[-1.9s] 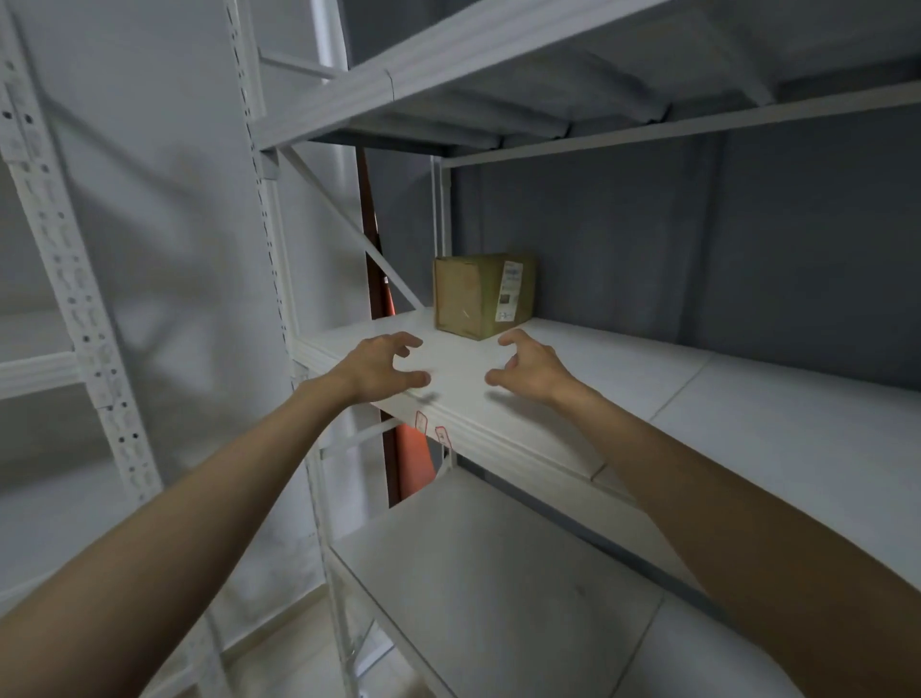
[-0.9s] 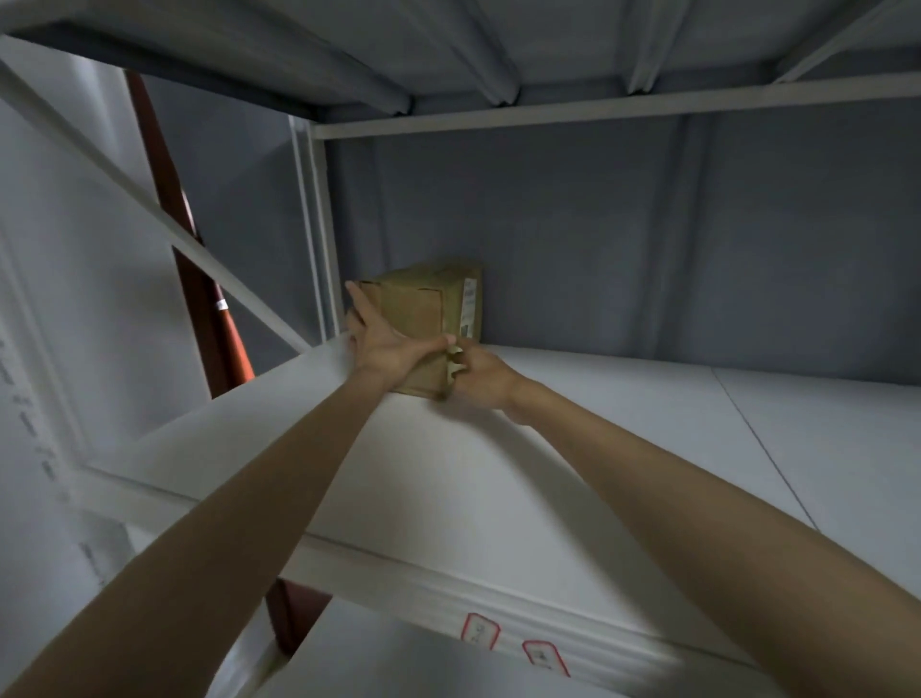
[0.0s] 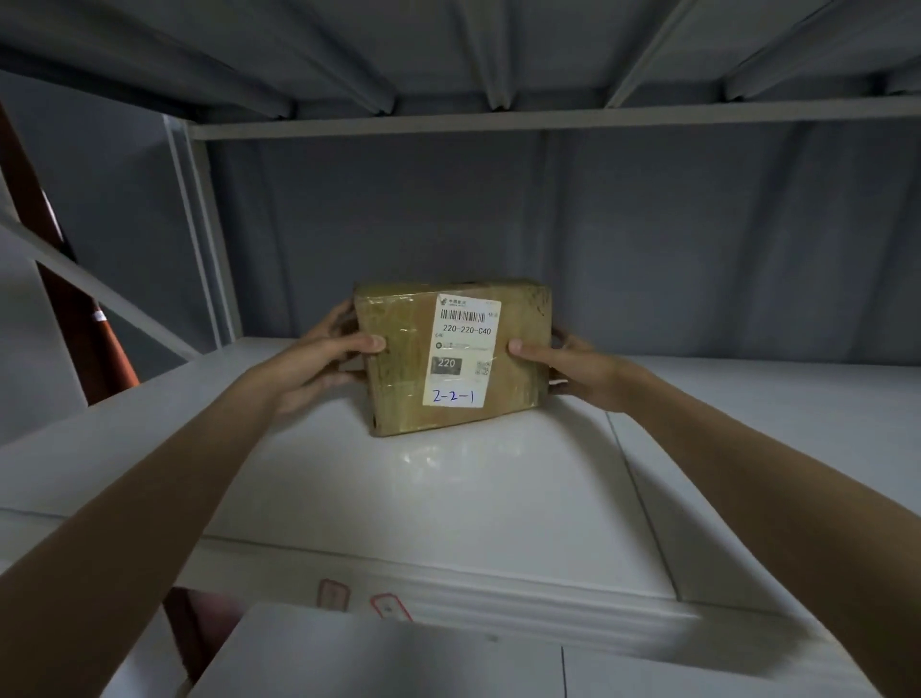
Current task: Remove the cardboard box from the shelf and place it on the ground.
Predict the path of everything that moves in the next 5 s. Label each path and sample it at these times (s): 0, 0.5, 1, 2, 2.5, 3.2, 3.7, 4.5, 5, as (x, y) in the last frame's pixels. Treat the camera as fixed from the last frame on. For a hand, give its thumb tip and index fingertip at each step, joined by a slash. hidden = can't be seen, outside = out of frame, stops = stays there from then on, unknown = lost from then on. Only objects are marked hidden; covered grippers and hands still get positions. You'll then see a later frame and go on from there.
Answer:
yellow-taped cardboard box labeled 2-2-1: (453, 355) (492, 367) (643, 396) hidden hidden hidden outside outside outside
left hand: (387, 348)/(375, 306) (489, 413)/(468, 374) (658, 486)/(583, 406) unknown
right hand: (507, 352)/(523, 333) (581, 408)/(578, 377) (783, 459)/(773, 420) unknown

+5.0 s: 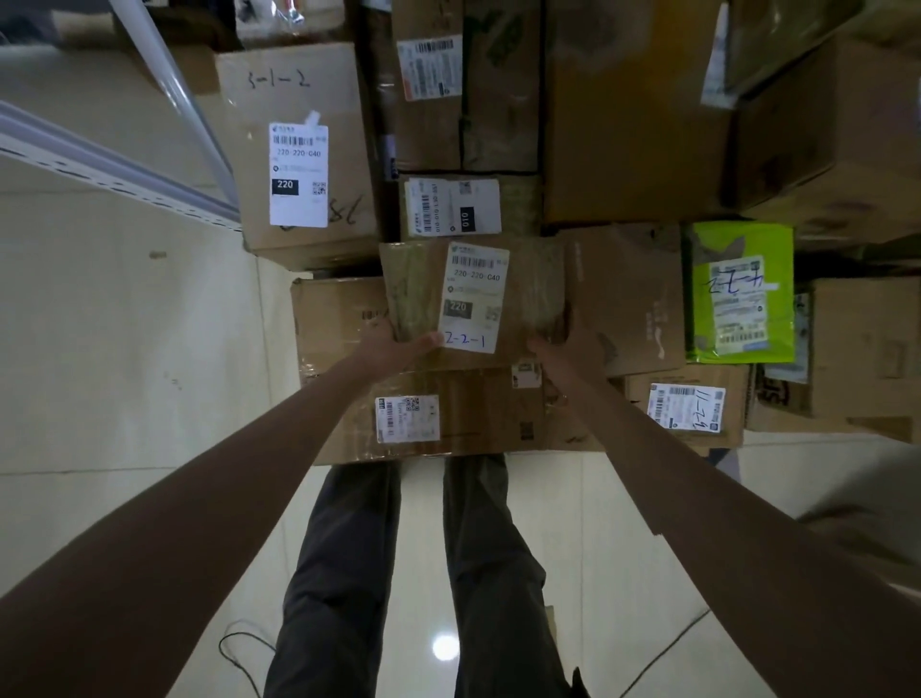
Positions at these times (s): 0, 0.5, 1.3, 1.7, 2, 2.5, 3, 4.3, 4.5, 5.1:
yellow-taped cardboard box labeled 2-2-1: (473, 302) (474, 303) (455, 312) stops
brown cardboard box marked 3-1-2: (298, 151) (298, 151) (298, 151) (301, 151) (316, 153) (322, 150) (330, 151) stops
left hand: (444, 339)/(432, 326) (433, 337)/(414, 316) (245, 189)/(227, 182) (238, 125)/(214, 134) (266, 120)/(262, 137) (224, 87)/(261, 133) (283, 119)/(303, 145) (241, 30)/(268, 68) (244, 35)/(257, 68) outside/(300, 27)
right hand: (526, 333)/(561, 300) (523, 346)/(553, 314) (426, 204)/(441, 186) (336, 158)/(353, 148) (348, 152)/(372, 141) (399, 125)/(395, 126) (391, 115)/(389, 112) (354, 28)/(369, 13) (364, 52)/(383, 31) (344, 31)/(362, 8)

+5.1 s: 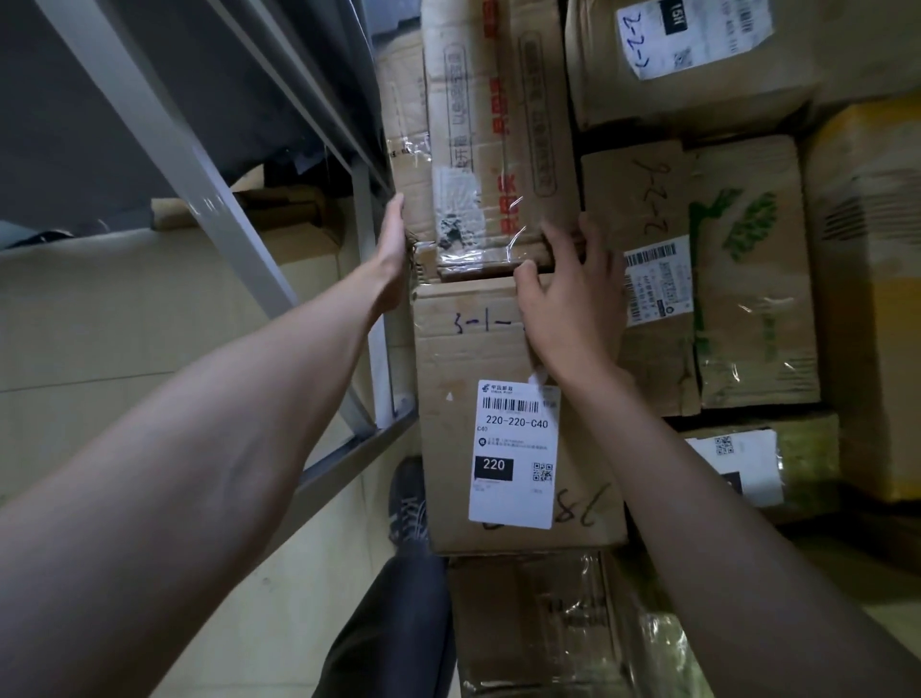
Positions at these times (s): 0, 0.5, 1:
left hand: (399, 194)/(433, 217) (406, 222)/(443, 247) (375, 434)/(387, 426)
right hand: (531, 258)/(546, 218) (566, 271)/(584, 213) (635, 524)/(622, 475)

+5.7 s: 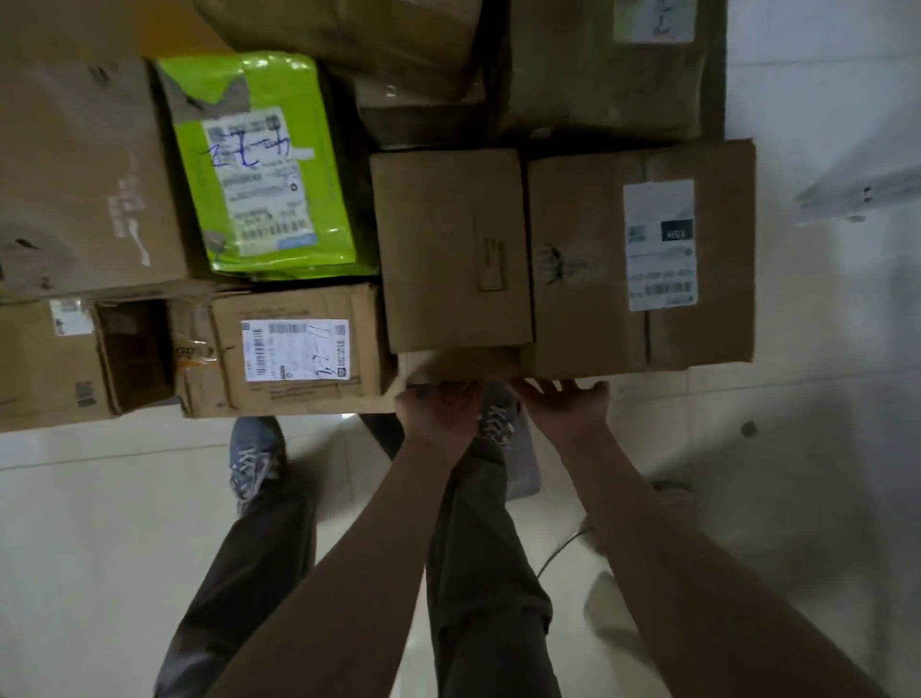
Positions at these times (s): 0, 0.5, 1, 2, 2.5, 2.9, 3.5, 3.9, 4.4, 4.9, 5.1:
brown cardboard box with 15H label and center tape seam: (642, 259) (619, 267) (607, 264) (614, 273) stops
small plain brown cardboard box: (452, 249) (429, 258) (413, 259) (448, 274) stops
left hand: (410, 420)/(428, 418) (429, 361)/(473, 372) (418, 354)/(451, 374) outside outside outside outside outside outside outside outside
right hand: (589, 364)/(551, 353) (731, 357)/(700, 351) (753, 324)/(696, 328) outside outside (701, 35)/(705, 16) outside outside outside outside outside

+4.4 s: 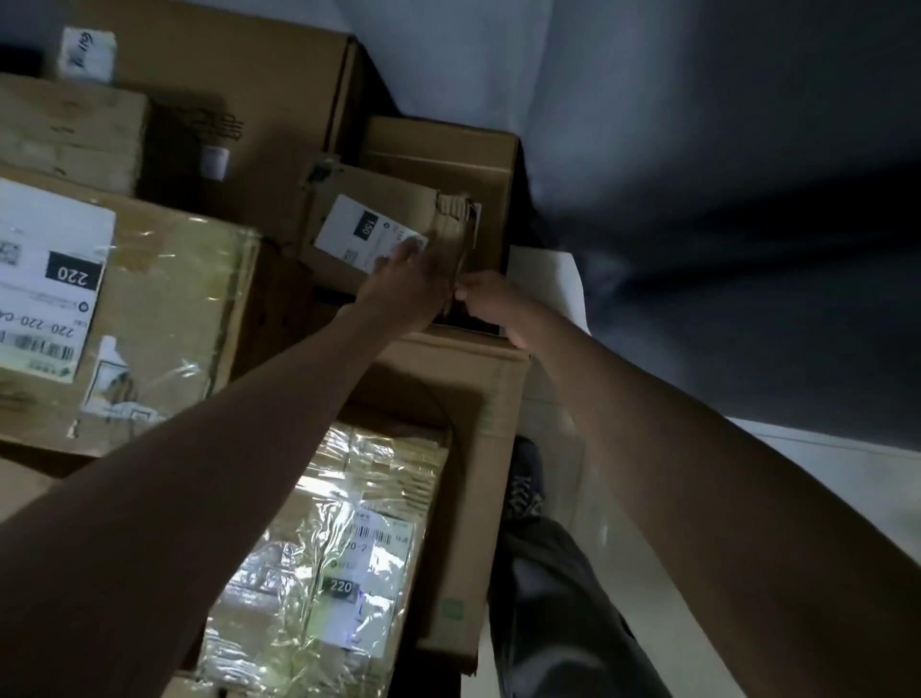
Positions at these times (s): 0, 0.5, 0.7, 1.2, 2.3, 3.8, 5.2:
left hand: (436, 283)/(440, 243) (453, 281)/(431, 244) (455, 280)/(429, 245) (82, 282)/(24, 198) outside outside outside
right hand: (463, 295)/(444, 298) (483, 306)/(475, 318) (488, 296)/(484, 300) (229, 321)/(278, 324) (188, 489)/(213, 497) outside outside

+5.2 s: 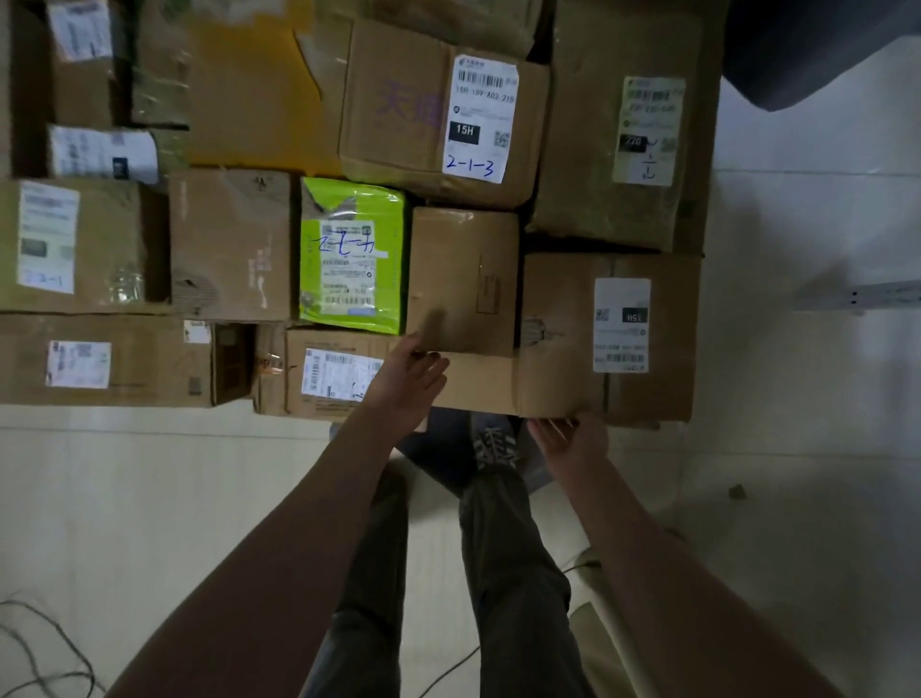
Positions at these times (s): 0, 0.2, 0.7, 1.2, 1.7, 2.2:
left hand: (427, 338)/(439, 346) (360, 385)/(363, 387) (319, 381)/(345, 382) (232, 358)/(233, 350) (154, 325)/(170, 323) outside/(43, 251)
right hand: (572, 410)/(562, 405) (510, 428)/(500, 417) (437, 378)/(428, 369) (346, 356)/(339, 338) (286, 353)/(271, 345) (134, 285)/(139, 287)

